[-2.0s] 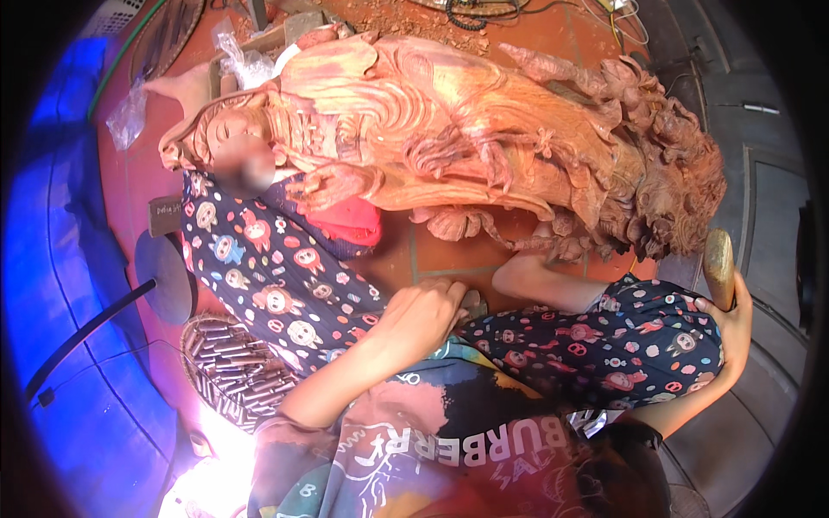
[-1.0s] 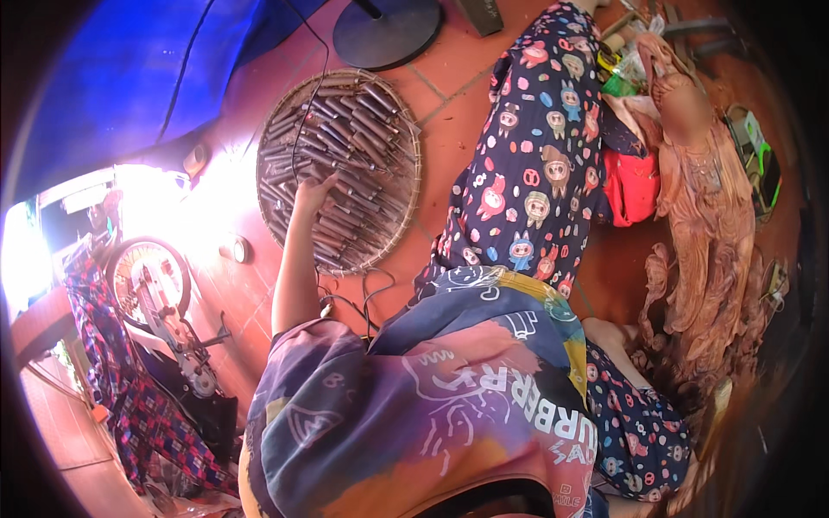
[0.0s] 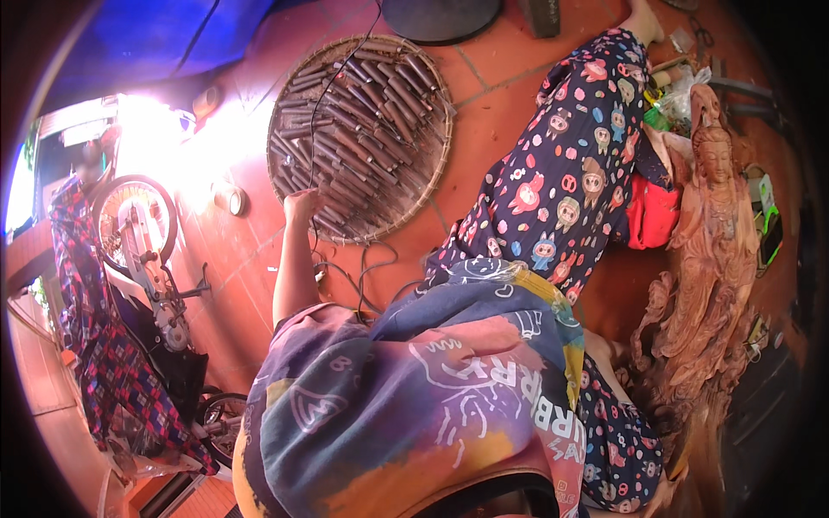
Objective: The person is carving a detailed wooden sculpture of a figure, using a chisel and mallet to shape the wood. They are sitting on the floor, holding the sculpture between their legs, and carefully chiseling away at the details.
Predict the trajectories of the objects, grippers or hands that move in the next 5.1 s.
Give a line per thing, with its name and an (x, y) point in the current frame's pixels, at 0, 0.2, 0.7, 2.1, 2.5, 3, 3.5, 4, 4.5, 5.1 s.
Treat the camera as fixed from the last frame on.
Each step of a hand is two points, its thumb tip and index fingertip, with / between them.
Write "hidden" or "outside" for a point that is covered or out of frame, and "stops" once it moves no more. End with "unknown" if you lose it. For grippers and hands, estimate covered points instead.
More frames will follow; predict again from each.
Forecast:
long wooden mallet: hidden hidden hidden (657, 445) (652, 450) (682, 437) (751, 361) hidden (787, 266) hidden
wide flat-blade chisel: hidden hidden hidden (745, 114) (767, 184) (759, 225) (772, 194) (767, 198) (751, 204) (758, 178)
left hand: (315, 187)/(316, 190) (340, 155)/(341, 156) (290, 162)/(291, 161) (723, 168)/(726, 140) (749, 213)/(756, 207) (752, 229)/(762, 232) (748, 221)/(755, 220) (747, 226)/(753, 223) (747, 219)/(747, 219) (745, 209)/(748, 213)
right hand: (655, 452)/(675, 439) (653, 454)/(673, 441) (654, 451)/(675, 436) (646, 463)/(667, 460) (637, 471)/(663, 464) (671, 468)/(700, 450) unknown

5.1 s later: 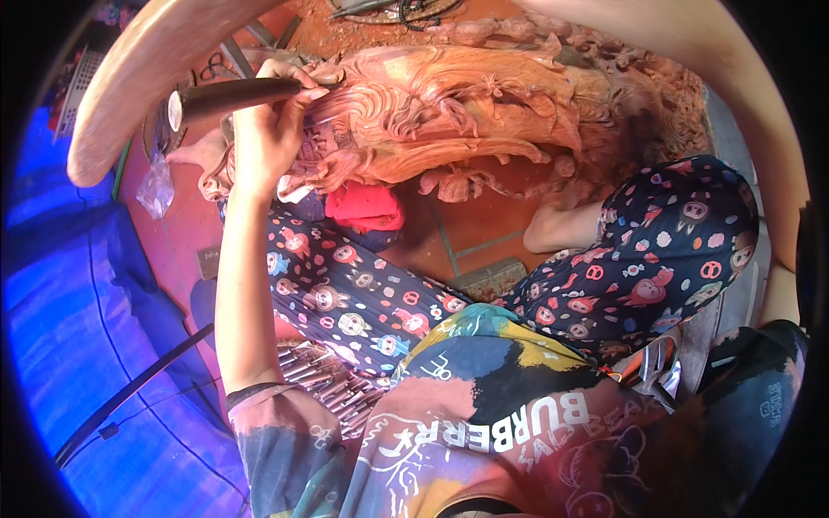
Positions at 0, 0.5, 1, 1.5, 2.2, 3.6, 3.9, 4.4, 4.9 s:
long wooden mallet: (194, 32) (261, 52) (313, 70) (399, 72) (519, 178) (540, 234) (541, 234) (534, 235) (485, 274)
wide flat-blade chisel: (253, 92) (275, 111) hidden hidden (326, 195) (277, 166) (277, 158) (270, 167) (277, 170)
left hand: (307, 89)/(306, 85) (309, 92)/(312, 92) (302, 106)/(303, 104) (286, 173)/(285, 154) (350, 163)/(337, 147) (318, 134)/(276, 133) (315, 125)/(274, 126) (304, 129)/(262, 134) (316, 129)/(275, 133)
right hand: outside outside outside outside (568, 161)/(566, 109) (601, 201)/(584, 152) (597, 198)/(583, 153) (594, 190)/(580, 153) (550, 230)/(511, 187)

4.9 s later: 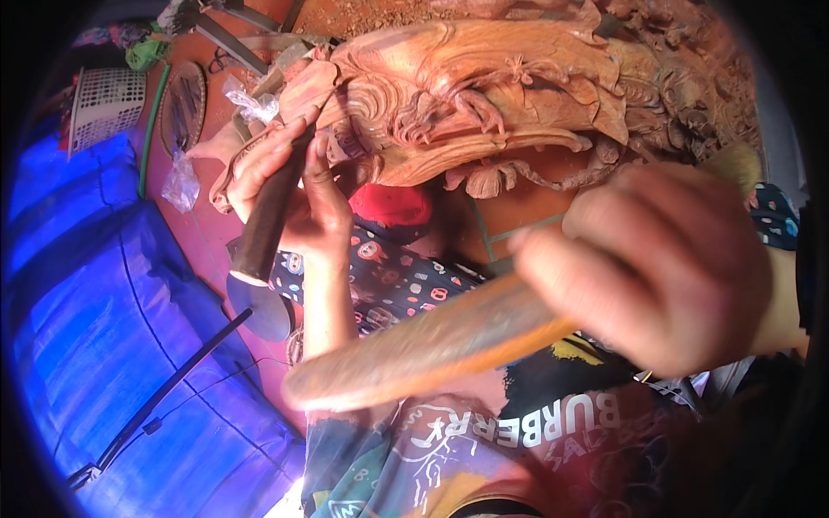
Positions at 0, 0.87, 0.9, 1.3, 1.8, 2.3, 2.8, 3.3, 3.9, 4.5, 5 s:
long wooden mallet: (499, 317) (534, 291) (534, 319) (539, 285) (566, 277) (640, 181) hidden hidden hidden (782, 203) (794, 190)
wide flat-blade chisel: (282, 188) (343, 206) (346, 206) (344, 200) (347, 195) (144, 258) (437, 58) (399, 52) (391, 47) (359, 83) (356, 93)
left hand: (319, 136)/(273, 151) (369, 146)/(341, 153) (369, 146)/(341, 152) (366, 134)/(341, 141) (365, 130)/(346, 129) (208, 235)/(170, 193) (655, 10)/(549, 44) outside/(477, 23) outside/(460, 1) (405, 55)/(424, 72) (407, 106)/(412, 101)
right hand: (578, 261)/(533, 222) (617, 245)/(556, 261) (618, 237)/(557, 256) (633, 220)/(570, 245) (632, 202)/(600, 160) (689, 154)/(679, 56) unknown

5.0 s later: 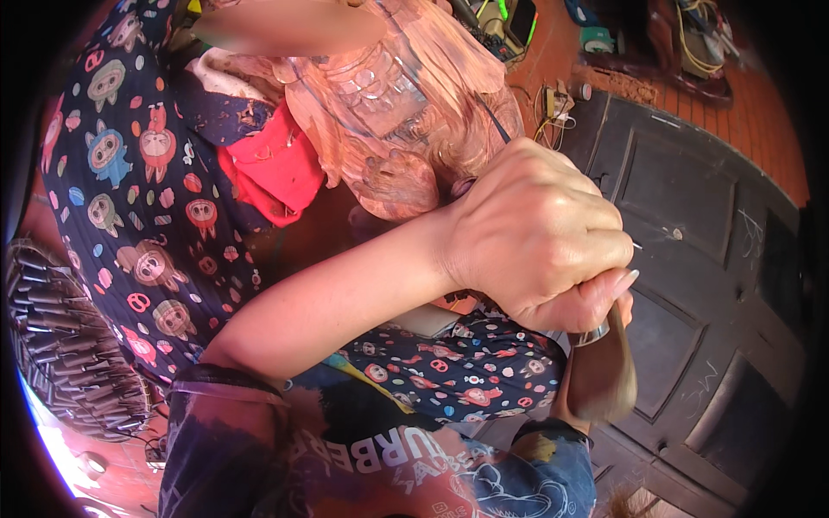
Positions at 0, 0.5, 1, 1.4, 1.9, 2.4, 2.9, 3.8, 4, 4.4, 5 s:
long wooden mallet: (602, 363) (593, 363) (640, 388) (616, 385) (571, 389) (582, 357) (594, 374) (508, 348) (499, 348) (495, 349) (492, 345)
wide flat-blade chisel: (508, 140) (494, 135) (527, 204) (520, 160) (501, 159) (499, 140) (554, 302) (498, 212) (497, 237) (519, 227) (509, 222)
left hand: (603, 279)/(585, 259) (586, 272)/(565, 258) (625, 371)/(580, 341) (609, 296)/(584, 278) (588, 309)/(554, 287) (567, 285)/(549, 272) (581, 204)/(547, 250) unknown
right hand: (573, 273)/(594, 285) (579, 273)/(598, 284) (582, 289)/(611, 289) (577, 287)/(600, 287) (561, 279)/(590, 285) (587, 284)/(605, 292) (596, 295)/(611, 301) (539, 331)/(548, 315) (519, 332)/(525, 327) (514, 331)/(519, 324) (512, 329)/(520, 322)

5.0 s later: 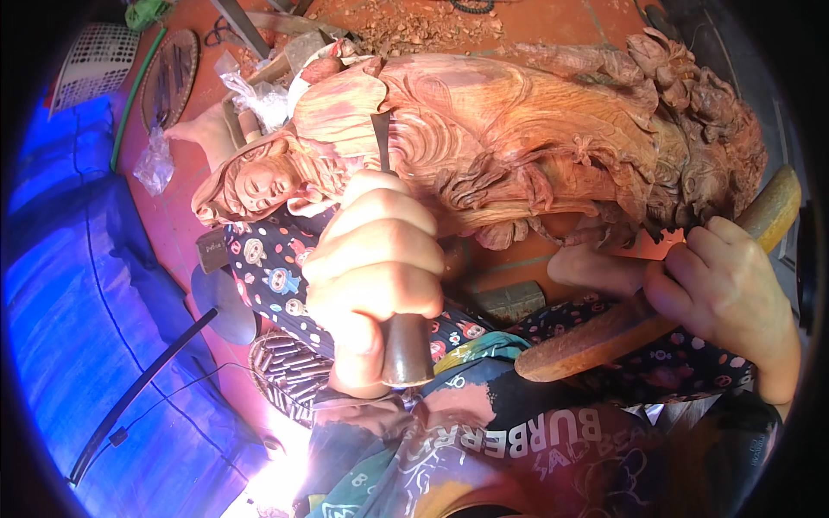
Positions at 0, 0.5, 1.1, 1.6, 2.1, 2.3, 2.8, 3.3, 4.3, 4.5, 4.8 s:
long wooden mallet: (641, 317) (641, 348) (626, 382) (627, 343) (649, 303) (701, 285) (716, 246) (701, 218) (697, 263) (694, 268) (693, 270)
wide flat-blade chisel: (395, 246) (402, 256) (407, 291) (349, 292) (225, 399) (251, 375) hidden hidden hidden hidden hidden
narrow long-shank gouge: hidden hidden hidden hidden hidden hidden hidden hidden (193, 375) (139, 383) (194, 227)
left hand: (377, 343)/(431, 302) (393, 338)/(436, 289) (385, 293)/(431, 265) (257, 415)/(357, 381) (186, 407)/(195, 359) (227, 364)/(238, 347) (326, 389)/(335, 392) (327, 365)/(338, 373) (185, 375)/(185, 356) (113, 404)/(99, 369) (70, 306)/(114, 325)
right hand: (673, 285)/(673, 276) (676, 313)/(681, 306) (695, 290)/(705, 275) (685, 303)/(691, 274) (696, 285)/(705, 264) (723, 263)/(729, 241) (738, 230)/(729, 218) (736, 211)/(714, 189) (730, 254)/(723, 241) (733, 256)/(727, 242) (730, 251)/(723, 236)

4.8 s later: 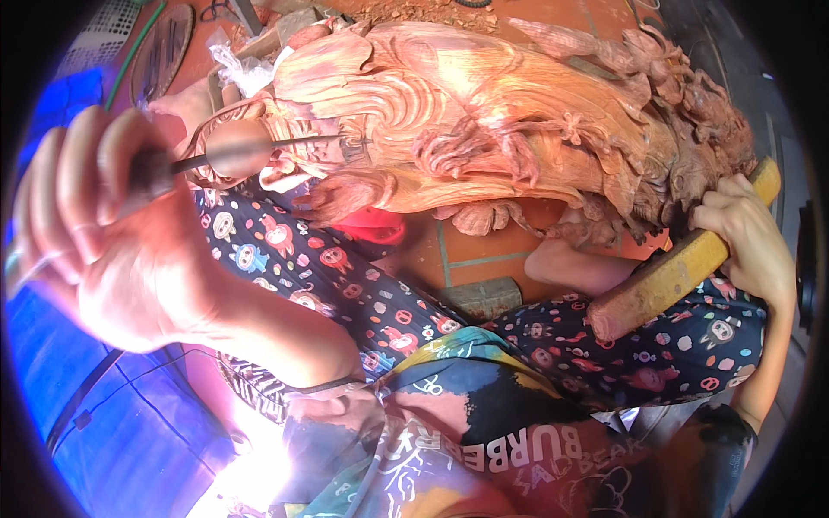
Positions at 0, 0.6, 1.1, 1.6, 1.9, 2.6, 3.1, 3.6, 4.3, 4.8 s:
long wooden mallet: (680, 268) (688, 256) (687, 252) (684, 253) (683, 255) (685, 247) (770, 191) (778, 214) hidden (686, 50)
narrow long-shank gouge: (153, 175) (238, 132) (248, 125) (250, 125) (250, 129) (255, 127) hidden hidden (139, 163) (185, 155)
right hand: (719, 251)/(712, 236) (726, 253)/(712, 224) (724, 254)/(711, 224) (721, 253)/(709, 223) (720, 253)/(710, 222) (722, 245)/(711, 211) unknown

